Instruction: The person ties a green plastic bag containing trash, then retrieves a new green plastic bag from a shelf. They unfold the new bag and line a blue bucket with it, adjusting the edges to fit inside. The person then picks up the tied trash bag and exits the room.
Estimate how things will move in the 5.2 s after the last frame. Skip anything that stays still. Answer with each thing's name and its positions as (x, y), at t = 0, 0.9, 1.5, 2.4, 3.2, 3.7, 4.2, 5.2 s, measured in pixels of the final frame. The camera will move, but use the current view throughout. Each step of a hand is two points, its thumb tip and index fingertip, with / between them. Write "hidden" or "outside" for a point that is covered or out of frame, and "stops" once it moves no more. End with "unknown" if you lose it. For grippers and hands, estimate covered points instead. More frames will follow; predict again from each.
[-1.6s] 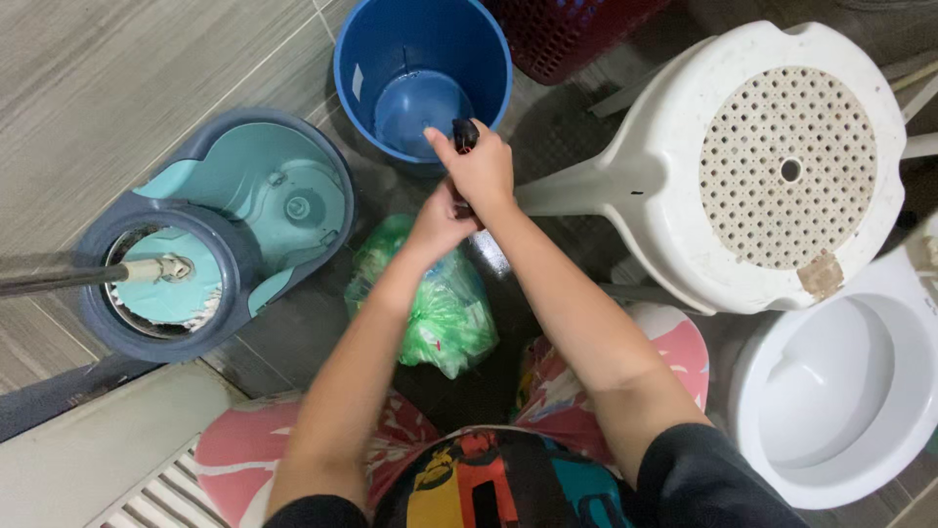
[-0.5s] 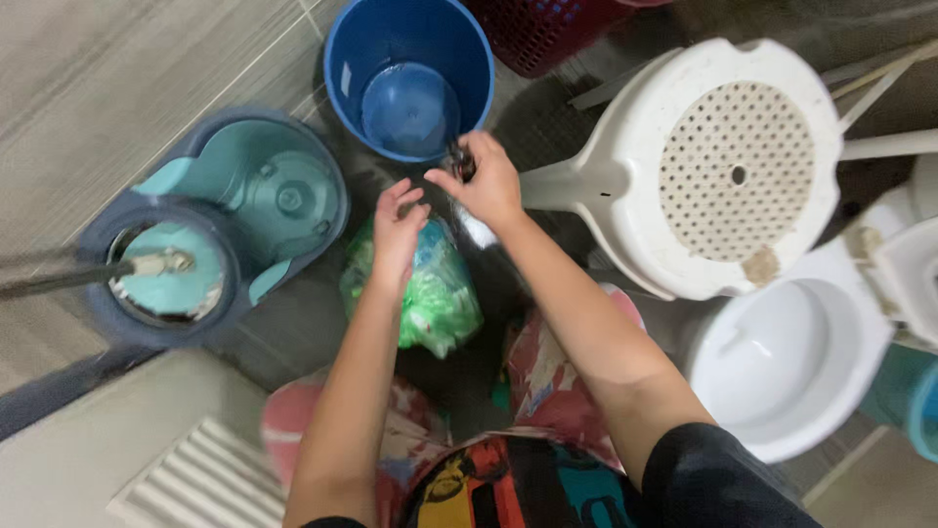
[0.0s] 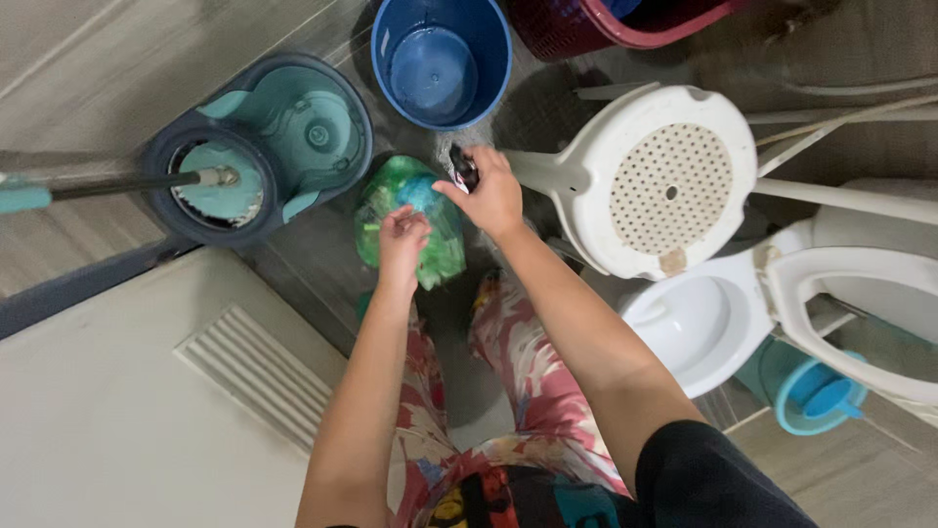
small black spray bottle: (463, 169) (495, 195) (878, 206) hidden hidden hidden hidden hidden
left hand: (422, 222)/(411, 209) (472, 228)/(462, 218) (763, 270)/(802, 194) unknown
right hand: (437, 187)/(470, 169) (460, 210)/(505, 176) (922, 222)/outside unknown

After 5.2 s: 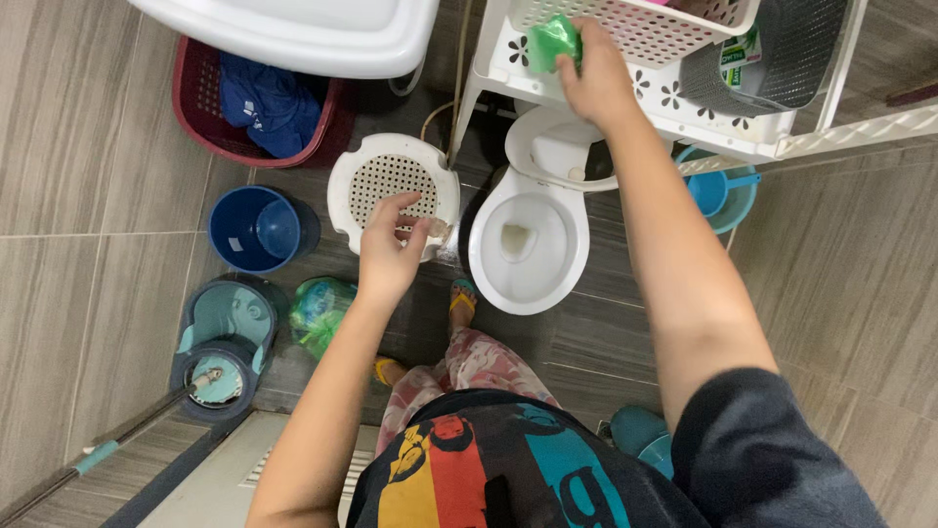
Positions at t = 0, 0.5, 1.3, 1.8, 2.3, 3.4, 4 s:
roll of green plastic bags: (555, 44) (420, 172) (361, 203) (339, 176) (235, 156) (280, 158) (312, 139)
empty green plastic bag: hidden hidden (263, 210) (197, 211) (137, 170) (244, 226) (232, 218)
left hand: (428, 220)/(420, 196) (389, 167)/(378, 128) (216, 220)/(204, 207) (64, 239)/(53, 221) (237, 196)/(166, 145) (243, 194)/(202, 165) (196, 176)/(195, 158)
right hand: (558, 63)/(569, 29) (416, 183)/(411, 143) (335, 186)/(319, 163) (304, 170)/(287, 148) (231, 197)/(209, 147) (251, 174)/(238, 131) (271, 158)/(267, 105)

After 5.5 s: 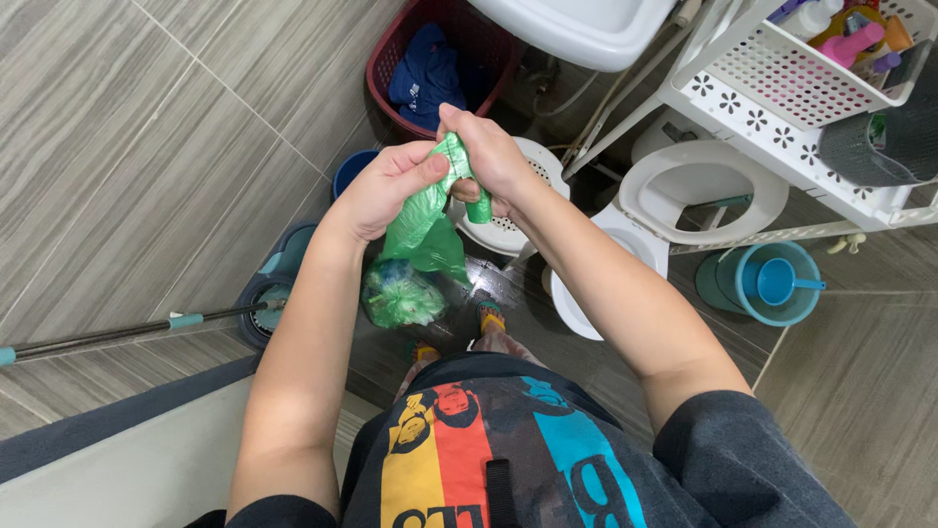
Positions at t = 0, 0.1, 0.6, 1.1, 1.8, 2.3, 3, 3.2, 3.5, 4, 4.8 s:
roll of green plastic bags: (472, 186) (474, 185) (482, 181) (503, 162) (641, 111) (696, 112) (701, 101) (687, 88) stops
empty green plastic bag: (424, 223) (423, 221) (428, 213) (433, 223) (508, 195) (533, 176) (498, 121) (478, 95) (394, 93) (341, 172) (336, 230)
left hand: (442, 160)/(468, 165) (441, 160)/(468, 163) (441, 162)/(465, 163) (443, 169)/(453, 176) (519, 168)/(527, 144) (526, 163)/(522, 150) (481, 108)/(464, 86) (452, 78)/(432, 58) (338, 51)/(318, 38) (350, 203)/(349, 192) (346, 192)/(341, 187)
right hand: (448, 105)/(444, 144) (449, 107)/(444, 145) (456, 111)/(448, 148) (492, 95)/(485, 131) (623, 86)/(602, 105) (699, 122)/(696, 129) (677, 139)/(707, 127) (560, 178)/(556, 140) (463, 202)/(464, 180) (366, 171)/(360, 171) (358, 218)/(369, 206)

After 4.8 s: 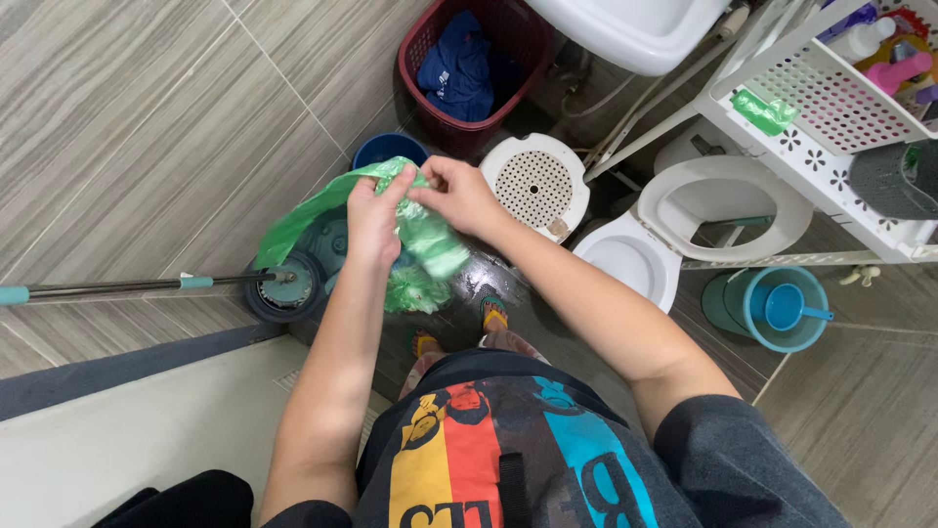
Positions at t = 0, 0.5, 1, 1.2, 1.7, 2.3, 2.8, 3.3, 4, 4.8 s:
empty green plastic bag: (388, 205) (430, 170) (446, 183) (425, 188) (444, 192) (434, 177) (424, 173) (421, 189) (410, 174) (417, 198)
left hand: (406, 168)/(399, 162) (369, 174)/(379, 176) (436, 182)/(416, 156) (429, 175)/(424, 168) (426, 184)/(436, 180) (424, 172)/(430, 172) (425, 167)/(429, 167) (425, 164)/(427, 164) (284, 161)/(295, 172) (410, 187)/(392, 157)
right hand: (411, 196)/(423, 185) (487, 133)/(478, 141) (464, 144)/(451, 137) (485, 128)/(485, 104) (454, 167)/(456, 165) (454, 154)/(465, 131) (450, 174)/(458, 166) (438, 180)/(456, 179) (527, 148)/(531, 153) (426, 179)/(403, 92)

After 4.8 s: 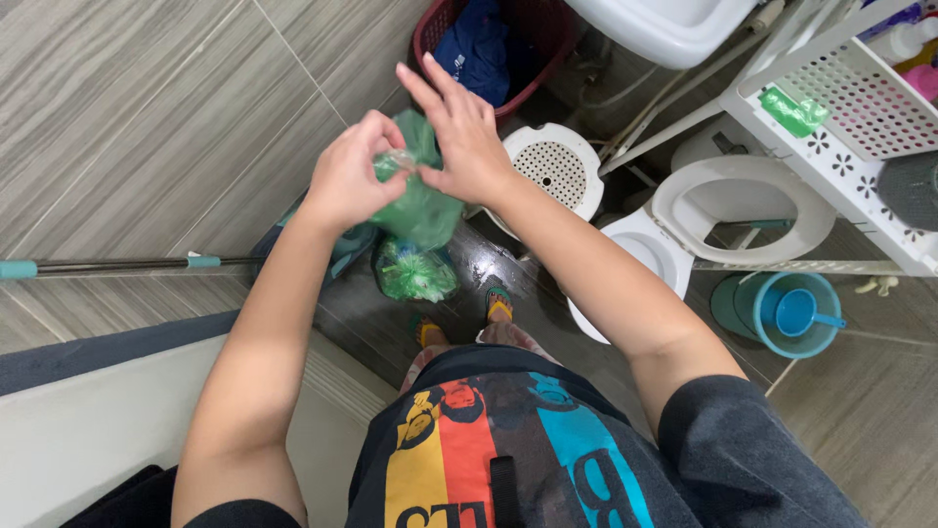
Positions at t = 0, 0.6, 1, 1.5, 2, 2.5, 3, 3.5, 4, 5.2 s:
empty green plastic bag: (415, 188) (404, 188) (434, 200) (424, 182) (426, 150) (422, 148) (390, 138) (390, 201) (361, 191) (363, 197)
left hand: (409, 176)/(393, 144) (324, 173)/(324, 160) (360, 177)/(349, 153) (379, 190)/(338, 157) (330, 156)/(314, 139) (335, 168)/(327, 105) (334, 193)/(322, 163) (326, 209)/(317, 170) (322, 202)/(302, 182) (379, 216)/(378, 211)
right hand: (424, 170)/(409, 79) (477, 125)/(476, 113) (507, 123)/(504, 115) (493, 182)/(487, 162) (543, 170)/(536, 137) (499, 139)/(513, 117) (479, 144)/(481, 124) (452, 174)/(441, 161) (404, 188)/(390, 147) (398, 185)/(386, 180)

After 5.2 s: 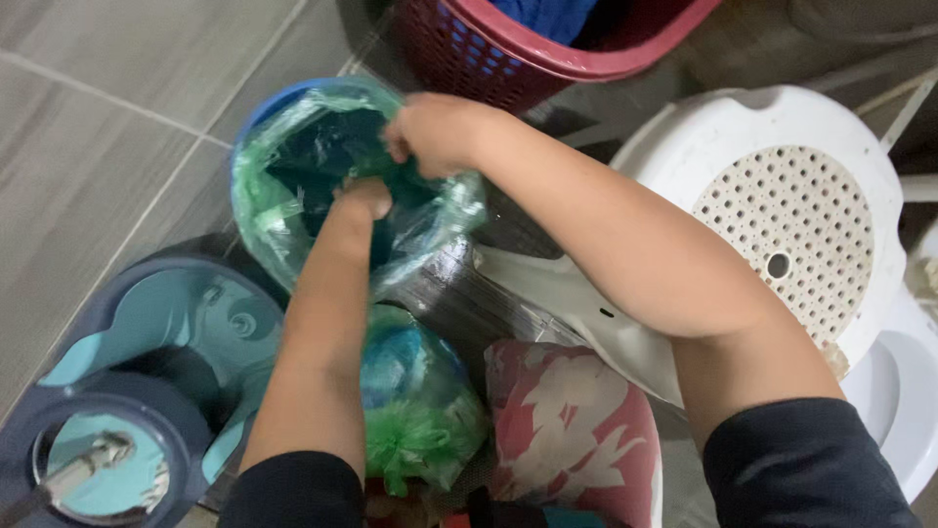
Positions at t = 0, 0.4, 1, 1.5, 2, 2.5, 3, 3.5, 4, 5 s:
empty green plastic bag: (344, 179) (328, 184) (348, 220) (368, 227) (359, 215) (348, 227) (349, 215) (350, 202) (352, 199) (342, 208)
dark blue bucket: (337, 183) (337, 183) (337, 183) (337, 183) (337, 183) (337, 183) (337, 183) (337, 183) (337, 183) (331, 215)
left hand: (379, 198)/(375, 183) (373, 214)/(369, 193) (349, 320)/(340, 299) (362, 348)/(331, 335) (297, 291)/(296, 280) (268, 254)/(211, 242) (220, 181)/(207, 186) (231, 146)/(230, 150) (219, 166)/(229, 160) (276, 245)/(252, 249)
right hand: (434, 172)/(402, 159) (412, 163)/(393, 149) (346, 215)/(352, 196) (446, 277)/(458, 239) (446, 181)/(457, 168) (423, 156)/(421, 122) (381, 120)/(360, 103) (387, 89)/(369, 88) (387, 86)/(347, 70) (419, 180)/(438, 139)

